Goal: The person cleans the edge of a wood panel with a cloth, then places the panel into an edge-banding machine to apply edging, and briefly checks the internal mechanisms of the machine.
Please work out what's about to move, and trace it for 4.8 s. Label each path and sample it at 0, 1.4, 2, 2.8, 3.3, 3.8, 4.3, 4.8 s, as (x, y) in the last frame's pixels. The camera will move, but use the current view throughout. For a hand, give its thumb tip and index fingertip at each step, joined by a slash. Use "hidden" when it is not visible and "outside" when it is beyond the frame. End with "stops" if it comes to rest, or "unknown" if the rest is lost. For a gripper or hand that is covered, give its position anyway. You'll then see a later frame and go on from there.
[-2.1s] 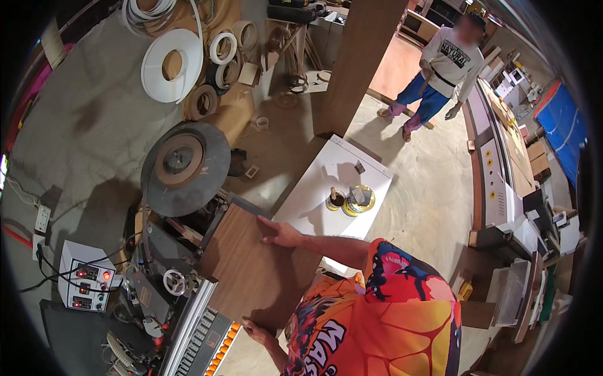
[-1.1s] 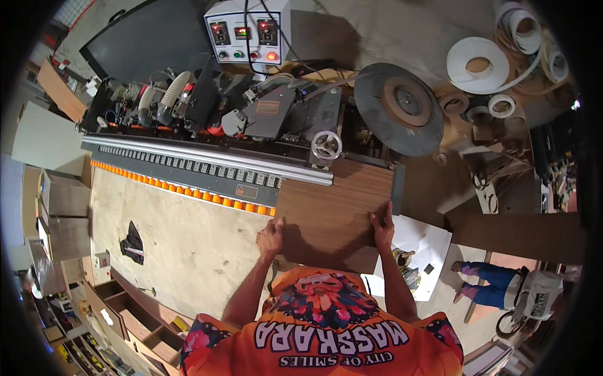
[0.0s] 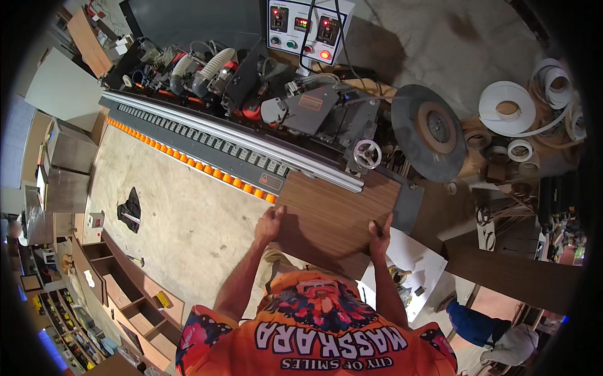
brown wood-grain panel: (332, 218) (299, 211) (279, 201) (264, 195) (259, 188) (253, 187) (235, 182) (222, 181)
left hand: (282, 208)/(271, 208) (250, 194)/(241, 194) (286, 252)/(295, 224) (271, 237)/(281, 208) (264, 229)/(272, 202) (260, 216)/(264, 200) (240, 225)/(247, 198) (222, 223)/(232, 193)
right hand: (371, 224)/(391, 215) (332, 249)/(355, 230) (316, 251)/(338, 226) (311, 245)/(320, 217) (298, 237)/(314, 210) (288, 241)/(307, 210) (265, 245)/(285, 213) (247, 242)/(270, 212)

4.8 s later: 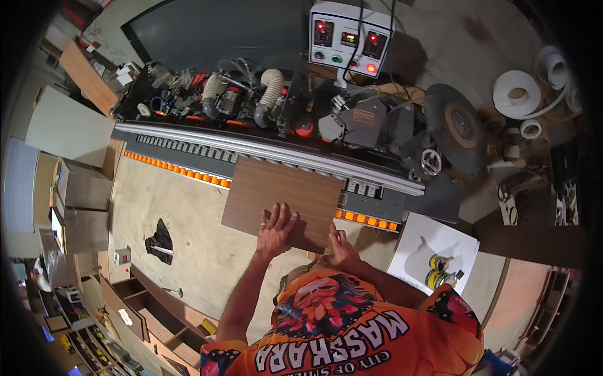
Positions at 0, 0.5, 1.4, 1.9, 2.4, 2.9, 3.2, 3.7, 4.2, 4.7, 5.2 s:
brown wood-grain panel: (283, 203) (272, 200) (253, 194) (245, 190) (236, 186) (228, 181) (223, 181) (213, 180) (207, 178) (204, 172) (201, 166)
left hand: (287, 244)/(297, 214) (276, 242)/(285, 210) (259, 237)/(265, 205) (250, 231)/(257, 200) (243, 226)/(249, 195) (239, 222)/(243, 190) (234, 219)/(236, 189) (221, 217)/(225, 187) (216, 215)/(219, 184) (212, 210)/(213, 180) (203, 191)/(204, 176)
right hand: (319, 259)/(335, 226) (315, 254)/(323, 223) (287, 243)/(305, 213) (279, 238)/(297, 208) (272, 236)/(286, 200) (265, 230)/(277, 194) (261, 227)/(270, 192) (253, 222)/(261, 187) (245, 219)/(254, 185) (241, 216)/(252, 182) (230, 214)/(242, 211)

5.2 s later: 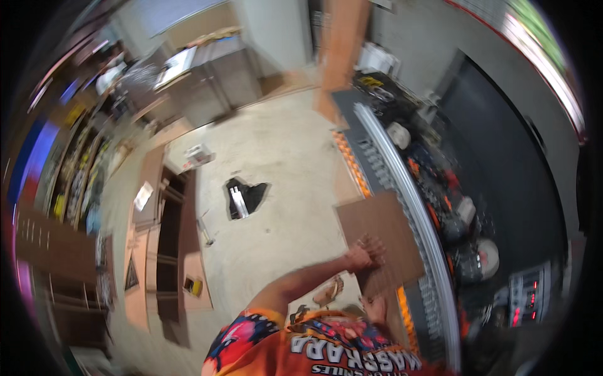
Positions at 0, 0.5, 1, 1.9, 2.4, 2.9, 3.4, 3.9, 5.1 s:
brown wood-grain panel: (381, 243) (366, 234) (361, 223) (352, 205) (350, 198) (343, 189) (338, 182) (333, 173) (325, 154)
left hand: (364, 264)/(380, 258) (334, 263)/(369, 249) (331, 251)/(365, 238) (328, 236)/(325, 225) (332, 231)/(328, 237) (332, 220)/(330, 228) (326, 210)/(324, 212) (321, 200)/(320, 202) (312, 182)/(308, 185)
right hand: (359, 298)/(365, 302) (346, 286)/(381, 279) (340, 277)/(376, 270) (336, 257)/(369, 251) (337, 247)/(369, 244) (434, 197)/(433, 200) (419, 202)/(419, 201) (415, 198)/(414, 195) (400, 185)/(405, 185)

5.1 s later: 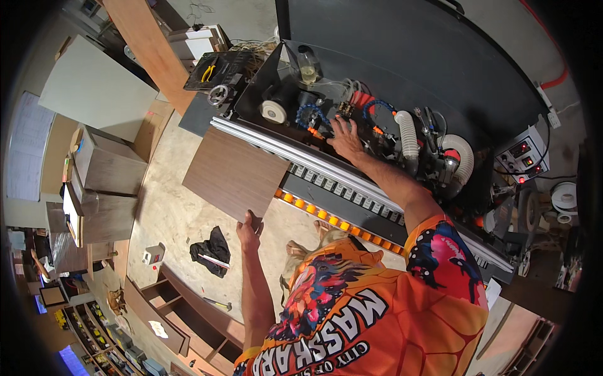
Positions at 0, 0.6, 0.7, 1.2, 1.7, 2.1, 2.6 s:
brown wood-grain panel: (236, 175) (222, 167) (222, 165) (214, 161) (225, 146) (216, 149) (206, 148)
left hand: (247, 213)/(246, 214) (227, 204)/(233, 206) (221, 201)/(228, 200) (195, 190)/(203, 185) (198, 177)/(207, 173) (206, 172)/(213, 173) (194, 169)/(209, 174)
right hand: (327, 145)/(332, 140) (349, 138)/(351, 137) (365, 139)/(366, 139) (374, 225)/(372, 220) (362, 160)/(370, 158) (311, 149)/(318, 141) (283, 172)/(287, 167)

